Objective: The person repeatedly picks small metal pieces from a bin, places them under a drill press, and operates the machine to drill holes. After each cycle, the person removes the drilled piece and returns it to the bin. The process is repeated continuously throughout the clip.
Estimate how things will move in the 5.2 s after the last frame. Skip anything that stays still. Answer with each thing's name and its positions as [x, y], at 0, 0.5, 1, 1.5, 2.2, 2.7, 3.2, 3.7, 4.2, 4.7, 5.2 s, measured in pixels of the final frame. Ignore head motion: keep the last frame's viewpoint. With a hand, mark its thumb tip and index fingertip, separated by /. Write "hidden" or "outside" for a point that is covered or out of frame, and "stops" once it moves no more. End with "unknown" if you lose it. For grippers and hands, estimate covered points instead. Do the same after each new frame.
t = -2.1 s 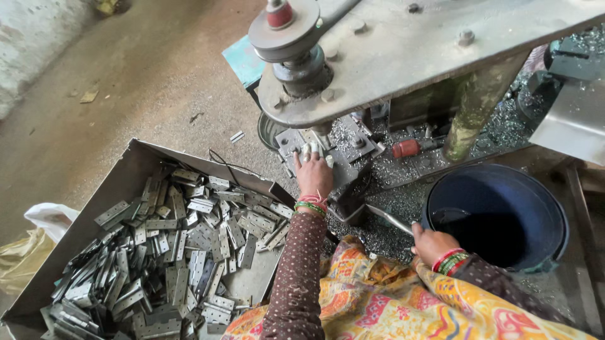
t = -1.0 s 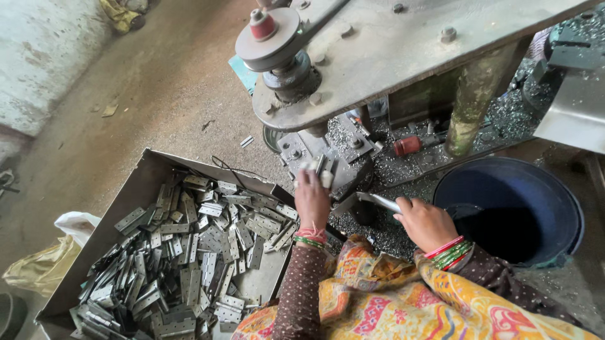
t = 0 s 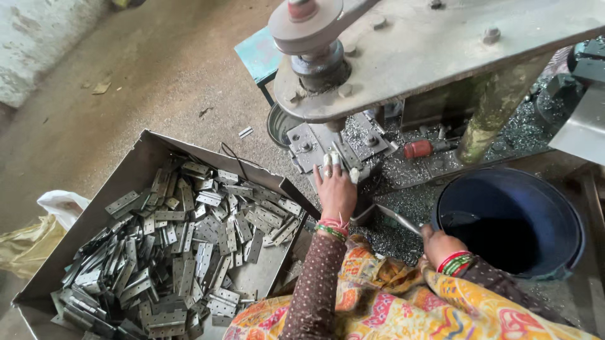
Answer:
metal drill press lever handle: [395, 216] [396, 216] [394, 214] [395, 215] [395, 199] [412, 199] [409, 198] [407, 197] [395, 199] [398, 204] [402, 215]
steel hinge: [343, 155] [338, 145] [332, 138] [324, 134] stops
steel hinge: hidden hidden hidden hidden hidden hidden [261, 218] [261, 229] [344, 165] [345, 157] [341, 150]
left hand: [349, 178]/[345, 177] [348, 167]/[343, 164] [341, 160]/[338, 159] [335, 158]/[333, 162] [260, 238]/[250, 227] [277, 206]/[270, 204] [268, 232]/[263, 225] [269, 222]/[260, 224] [357, 184]/[357, 169] [351, 176]/[344, 163] [350, 172]/[345, 162]
right hand: [424, 244]/[430, 224] [420, 255]/[425, 224] [412, 256]/[420, 218] [411, 247]/[422, 215] [421, 218]/[421, 199] [432, 212]/[433, 196] unknown

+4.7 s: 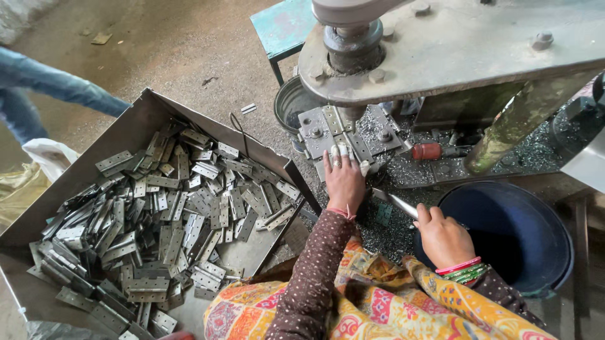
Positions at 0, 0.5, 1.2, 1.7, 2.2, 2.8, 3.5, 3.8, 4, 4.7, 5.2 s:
steel hinge: [352, 149] [349, 142] [347, 140] [340, 131] [336, 122] [335, 116] [372, 171] [342, 147] [335, 154] [353, 145] [353, 149]
left hand: [356, 169]/[350, 155] [355, 165]/[351, 154] [353, 157]/[347, 152] [348, 155]/[345, 154] [347, 144]/[345, 142] [348, 147]/[346, 149] [364, 179]/[364, 168] [346, 154]/[347, 142] [339, 170]/[325, 152] [365, 157]/[348, 150] [356, 168]/[351, 153]
right hand: [418, 224]/[424, 210] [413, 258]/[432, 234] [417, 245]/[429, 223] [418, 252]/[430, 220] [416, 253]/[430, 226] [419, 252]/[426, 224] [414, 222]/[421, 207] [414, 224]/[422, 211] [414, 224]/[422, 210] [411, 249]/[425, 221] [416, 239]/[429, 227]

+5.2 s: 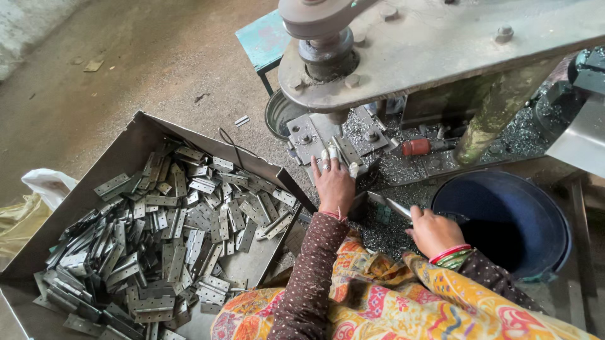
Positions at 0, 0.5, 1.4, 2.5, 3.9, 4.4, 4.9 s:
steel hinge: [342, 152] [338, 142] [340, 140] [327, 129] stops
steel hinge: hidden hidden hidden hidden [239, 225] [330, 168] [347, 161]
left hand: [347, 170]/[341, 156] [343, 163]/[338, 159] [346, 169]/[341, 166] [338, 152]/[335, 152] [235, 235]/[230, 227] [319, 185]/[307, 166] [363, 183]/[350, 173]
right hand: [411, 235]/[422, 222] [409, 235]/[418, 212] [409, 257]/[420, 222] [410, 249]/[420, 216] [416, 222]/[415, 198] [412, 231]/[411, 204] [411, 233]/[411, 205]

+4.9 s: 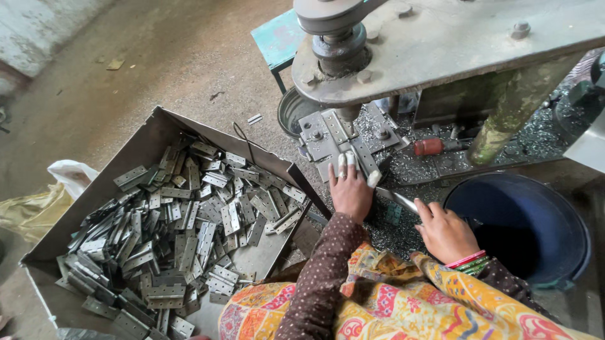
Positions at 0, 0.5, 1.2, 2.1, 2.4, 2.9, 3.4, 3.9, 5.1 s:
metal drill press lever handle: [399, 199] [406, 216] [404, 209] [404, 202] [405, 209] [407, 199] stops
steel hinge: [355, 156] [352, 148] [346, 133] [339, 126] [335, 120] [372, 169] [346, 151] [359, 153] [349, 135]
left hand: [370, 179]/[357, 168] [360, 166]/[353, 169] [357, 158]/[352, 162] [348, 151]/[346, 155] [346, 149]/[344, 155] [360, 182]/[362, 171] [349, 172]/[349, 157] [360, 171]/[357, 160] [355, 155]/[350, 153]
right hand: [418, 229]/[418, 200] [423, 259]/[435, 226] [422, 252]/[433, 230] [421, 239]/[433, 217] [421, 255]/[432, 221] [418, 220]/[426, 205] [419, 220]/[424, 203] [423, 224]/[427, 206] [425, 237]/[435, 218]

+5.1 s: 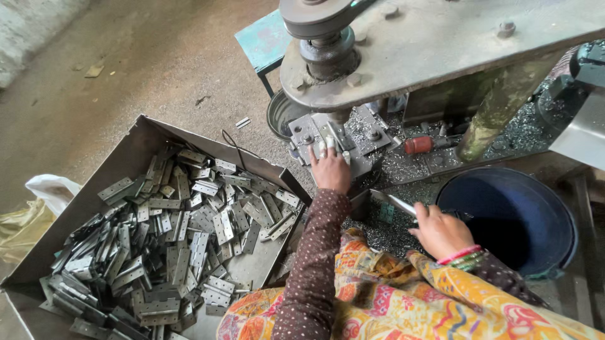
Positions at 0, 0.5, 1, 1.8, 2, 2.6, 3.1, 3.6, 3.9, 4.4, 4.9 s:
metal drill press lever handle: [396, 202] [393, 208] [393, 216] [406, 203] [400, 200] [393, 208] [395, 209] [396, 218] [393, 208] [393, 212] [395, 217]
steel hinge: [337, 139] [331, 135] [321, 130] [321, 130] [321, 130] [321, 130] [321, 130] [321, 130] [321, 130] [321, 130] hidden
steel hinge: hidden hidden hidden [228, 220] [226, 233] [335, 171] [344, 159] [338, 152] [336, 151] [330, 147] [331, 140]
left hand: [343, 159]/[339, 157] [340, 162]/[337, 161] [339, 173]/[338, 168] [233, 228]/[231, 225] [226, 236]/[224, 234] [329, 199]/[320, 180] [352, 178]/[345, 169] [350, 171]/[339, 163] [348, 171]/[340, 168] [339, 169]/[334, 162] [339, 164]/[336, 162]
right hand: [416, 236]/[425, 217] [414, 244]/[422, 216] [413, 255]/[424, 228] [432, 222]/[433, 208] [427, 219]/[424, 202] [422, 228]/[413, 210] [425, 228]/[417, 209] [405, 257]/[421, 226] [415, 239]/[423, 224] [413, 248]/[419, 216] [417, 255]/[422, 220]

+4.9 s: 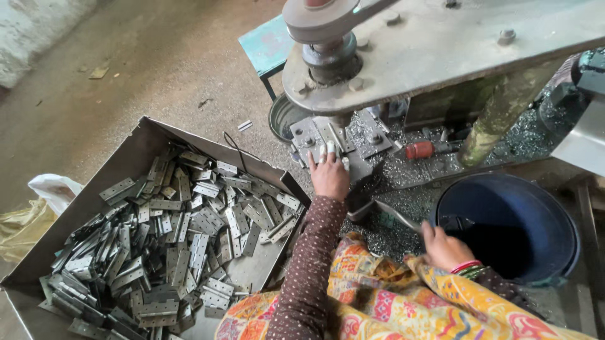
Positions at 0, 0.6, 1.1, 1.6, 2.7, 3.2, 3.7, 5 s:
metal drill press lever handle: [396, 215] [397, 212] [393, 203] [395, 203] [395, 202] [395, 214] [395, 208] [402, 212]
steel hinge: [334, 138] [329, 129] [370, 178] [331, 163] [347, 151] [343, 150] [336, 136] [323, 127]
left hand: [341, 161]/[338, 160] [339, 153]/[336, 154] [356, 186]/[356, 180] [330, 178]/[325, 158] [356, 167]/[343, 168] [351, 165]/[343, 162] [345, 162]/[338, 158] [330, 188]/[329, 176]
right hand: [419, 253]/[424, 219] [416, 246]/[423, 221] [413, 225]/[420, 211] [413, 225]/[420, 212] [415, 235]/[423, 212] [416, 247]/[421, 221] [417, 251]/[425, 228] [419, 251]/[429, 223]

